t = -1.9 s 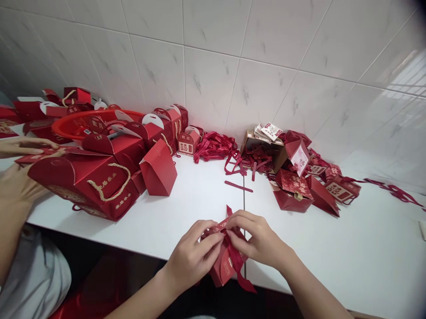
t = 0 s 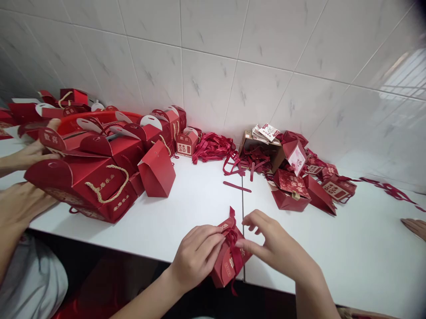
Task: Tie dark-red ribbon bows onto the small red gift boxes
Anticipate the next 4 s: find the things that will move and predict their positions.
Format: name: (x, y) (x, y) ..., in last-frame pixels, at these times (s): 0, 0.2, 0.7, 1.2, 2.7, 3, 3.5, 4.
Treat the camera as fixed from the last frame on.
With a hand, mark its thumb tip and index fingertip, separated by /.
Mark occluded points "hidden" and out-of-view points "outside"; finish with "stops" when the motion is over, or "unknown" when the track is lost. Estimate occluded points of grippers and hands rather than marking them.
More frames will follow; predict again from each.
left hand: (218, 240)/(226, 240) (218, 241)/(225, 239) (206, 210)/(209, 224) (226, 203)/(228, 209) (200, 221)/(192, 217) (222, 222)/(213, 232) (211, 230)/(205, 241) (214, 247)/(209, 263)
right hand: (237, 242)/(241, 231) (231, 247)/(227, 236) (255, 246)/(257, 245) (257, 249)/(259, 262) (263, 252)/(262, 234) (253, 239)/(252, 234) (261, 260)/(267, 265) (259, 243)/(256, 252)

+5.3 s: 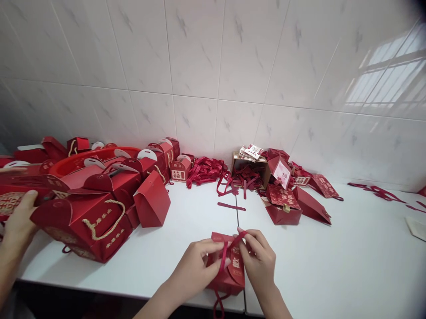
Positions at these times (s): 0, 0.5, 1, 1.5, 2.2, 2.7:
red gift box with gold characters and red cord: (227, 264) (226, 265) (227, 276) (225, 277) (223, 270) (221, 274)
dark-red ribbon: (227, 247) (229, 255) (231, 256) (224, 255) (223, 255) (221, 261)
left hand: (227, 258)/(233, 261) (218, 263)/(233, 254) (221, 262)/(233, 264) (213, 248)/(215, 254) (213, 248)/(203, 255) (209, 252)/(198, 255)
right hand: (243, 239)/(236, 240) (225, 261)/(225, 268) (239, 266)/(240, 263) (239, 262)/(239, 262) (251, 259)/(252, 253) (249, 270)/(242, 260)

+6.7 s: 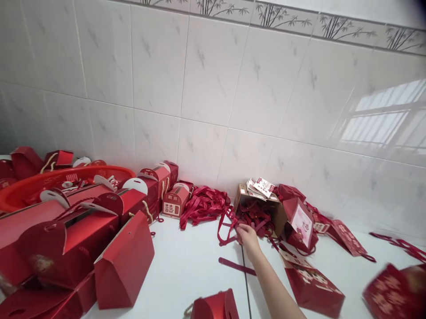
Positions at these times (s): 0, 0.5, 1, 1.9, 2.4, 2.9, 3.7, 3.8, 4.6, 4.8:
shiny red gift box with gold rope handle: (214, 308) (214, 308) (214, 308) (214, 308) (214, 308) (214, 308) outside outside outside outside
dark-red ribbon: (228, 227) (236, 230) outside outside outside outside outside outside outside outside
right hand: (237, 223)/(237, 224) (247, 220)/(246, 221) outside/(317, 284) outside outside (356, 300)/(362, 318) outside outside outside outside

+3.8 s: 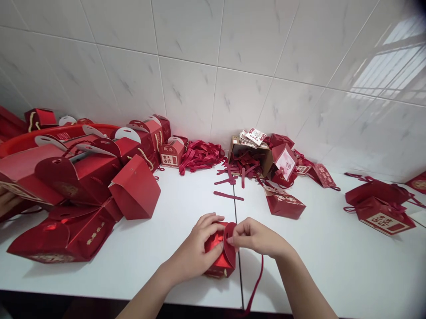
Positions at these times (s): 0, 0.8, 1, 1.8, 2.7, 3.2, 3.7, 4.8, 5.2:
shiny red gift box with gold rope handle: (220, 249) (218, 249) (217, 248) (217, 254) (220, 245) (220, 245) (232, 257) stops
dark-red ribbon: (260, 275) (238, 248) (253, 243) (236, 269) (210, 230) (212, 228) (221, 230) (253, 227) (247, 196)
left hand: (220, 244)/(229, 233) (212, 220)/(219, 216) (211, 256)/(212, 239) (191, 239)/(189, 234) (189, 238)/(182, 260) (208, 232)/(209, 215) (179, 215)/(182, 213) (228, 187)/(236, 202) (251, 208)/(247, 222)
right hand: (228, 241)/(236, 253) (233, 218)/(229, 224) (330, 235)/(317, 238) (206, 226)/(205, 236) (244, 270)/(239, 258) (242, 251)/(233, 249) (276, 234)/(270, 230) (263, 194)/(256, 190) (254, 198)/(247, 207)

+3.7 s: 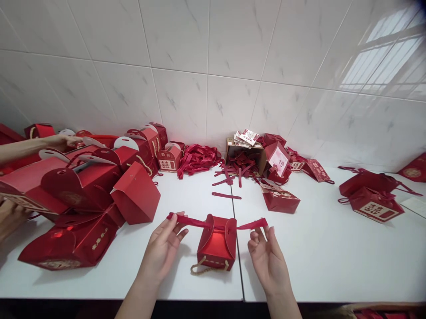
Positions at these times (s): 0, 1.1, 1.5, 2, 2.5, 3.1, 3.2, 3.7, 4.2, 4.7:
shiny red gift box with gold rope handle: (218, 242) (218, 242) (218, 242) (218, 242) (218, 242) (218, 242) (218, 242) (226, 247) (226, 245) (227, 256)
dark-red ribbon: (218, 227) (242, 219) (236, 192) (231, 209) (235, 203) (228, 230) (228, 230) (226, 231) (226, 233) (226, 241)
left hand: (177, 215)/(180, 214) (217, 184)/(226, 198) (240, 202)/(238, 215) (223, 192)/(237, 217) (223, 210)/(229, 204) (191, 233)/(187, 236) (206, 231)/(205, 228) (225, 241)/(227, 220) (215, 227)/(218, 211) (210, 247)/(208, 255)
right hand: (270, 227)/(265, 224) (249, 188)/(245, 186) (241, 193)/(237, 201) (253, 210)/(237, 208) (268, 210)/(259, 202) (281, 228)/(285, 215) (264, 226)/(258, 213) (236, 237)/(231, 219) (240, 236)/(238, 221) (247, 232)/(247, 245)

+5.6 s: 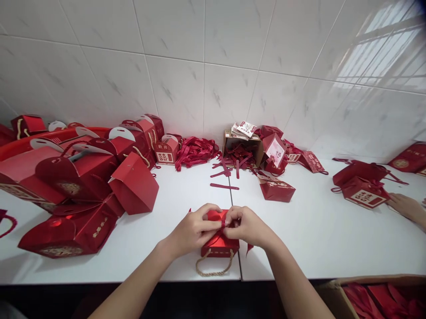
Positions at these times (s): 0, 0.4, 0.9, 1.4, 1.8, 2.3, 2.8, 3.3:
shiny red gift box with gold rope handle: (220, 235) (218, 230) (220, 232) (221, 232) (243, 243) (351, 196) hidden hidden
dark-red ribbon: (222, 225) (220, 223) (220, 224) (222, 224) (245, 236) (358, 191) hidden hidden
dark-red gift box with gold lettering: hidden (63, 208) (63, 208) (63, 208) (63, 208) (63, 208) outside hidden
left hand: (216, 225)/(226, 231) (204, 223)/(208, 227) (210, 218)/(205, 227) (207, 220)/(202, 224) (217, 230)/(219, 213) unknown
right hand: (227, 232)/(225, 233) (237, 227)/(237, 228) (244, 226)/(243, 223) (246, 233)/(244, 219) (253, 267)/(254, 222) (288, 227)/(310, 221) (270, 238)/(277, 229) (268, 241)/(273, 231)

